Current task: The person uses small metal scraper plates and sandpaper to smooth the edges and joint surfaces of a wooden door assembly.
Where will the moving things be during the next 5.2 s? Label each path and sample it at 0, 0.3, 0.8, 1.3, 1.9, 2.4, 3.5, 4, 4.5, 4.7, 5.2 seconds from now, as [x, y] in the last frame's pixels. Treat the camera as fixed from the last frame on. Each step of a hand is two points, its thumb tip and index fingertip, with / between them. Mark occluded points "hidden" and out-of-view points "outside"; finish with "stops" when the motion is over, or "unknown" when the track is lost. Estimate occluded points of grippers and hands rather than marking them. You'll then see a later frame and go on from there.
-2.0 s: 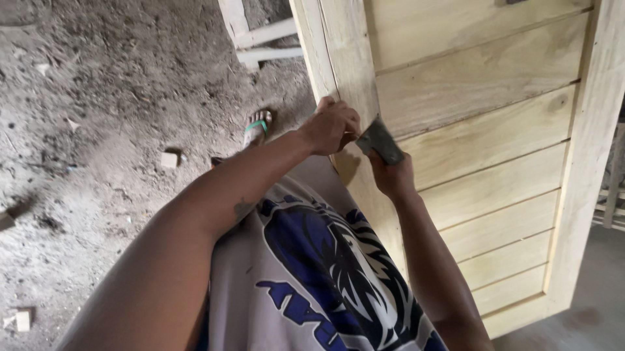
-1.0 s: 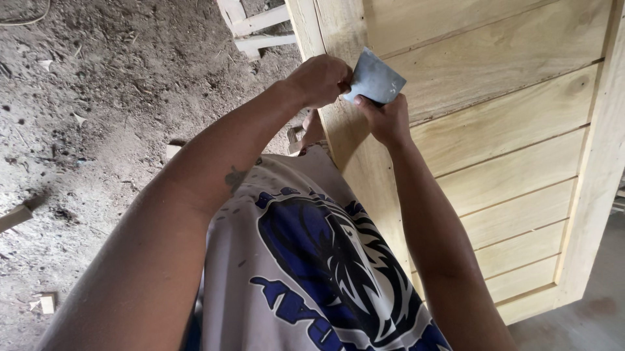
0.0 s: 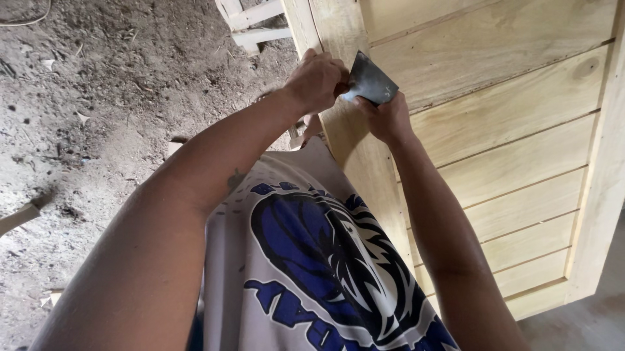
small metal scraper plate: [371, 81] [372, 84] [375, 89] [376, 131] [383, 132] [349, 136] [339, 134] [331, 130] [325, 133] [318, 127] [319, 121]
left hand: [341, 87]/[345, 92] [342, 93]/[342, 95] [344, 98]/[343, 98] [349, 151]/[351, 136] [309, 136]/[309, 127] [345, 112]/[347, 124] [348, 112]/[334, 123] [341, 109]/[325, 117] [340, 110]/[323, 119] [340, 106]/[317, 110] [343, 101]/[322, 105]
right hand: [355, 101]/[363, 93] [355, 103]/[362, 94] [360, 108]/[364, 95] [371, 151]/[368, 139] [376, 128]/[377, 126] [363, 136]/[368, 112] [357, 130]/[368, 109] [348, 129]/[364, 110] [356, 146]/[343, 137] [342, 130]/[326, 135] [351, 111]/[338, 112]

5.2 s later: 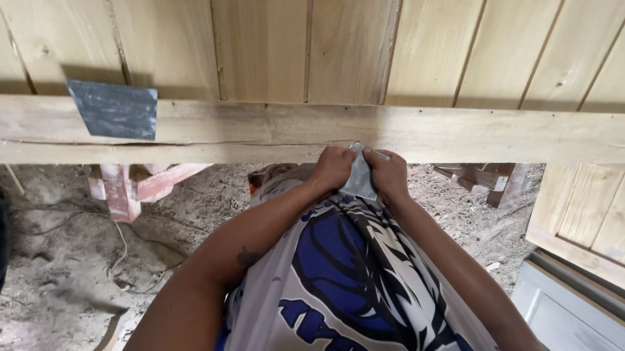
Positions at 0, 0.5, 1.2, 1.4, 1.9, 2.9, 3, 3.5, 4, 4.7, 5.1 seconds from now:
small metal scraper plate: [358, 175] [357, 173] [354, 174] [356, 173] [383, 141] [453, 118] [450, 111] [352, 87] [345, 97] [340, 102] [336, 107]
left hand: [355, 148]/[350, 163] [356, 148]/[348, 167] [355, 148]/[347, 167] [354, 148]/[345, 167] [320, 144]/[317, 138] [378, 147]/[378, 141] [347, 181]/[342, 172] [326, 135]/[325, 126] [320, 137]/[311, 115] [313, 143]/[304, 133] [319, 141]/[311, 132]
right hand: [367, 147]/[363, 152] [367, 148]/[365, 155] [365, 150]/[362, 157] [366, 148]/[362, 155] [407, 116]/[394, 117] [465, 112]/[455, 106] [464, 104]/[451, 101] [349, 97]/[351, 92] [349, 115]/[352, 111] [340, 118]/[341, 115] [339, 123]/[340, 119]

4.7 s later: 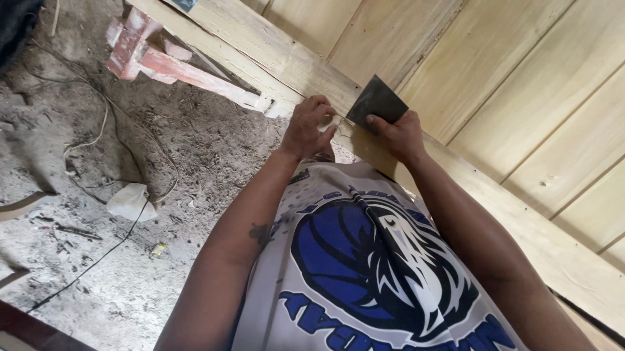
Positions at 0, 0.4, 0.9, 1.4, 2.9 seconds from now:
small metal scraper plate: [376, 105] [370, 108] [390, 100] [381, 104] [383, 108]
left hand: [334, 129]/[333, 115] [339, 129]/[338, 117] [339, 126]/[337, 123] [258, 83]/[267, 86] [348, 140]/[354, 131]
right hand: [370, 118]/[370, 117] [366, 123]/[367, 120] [382, 109]/[382, 108] [373, 116]/[374, 115] [381, 124]/[379, 122]

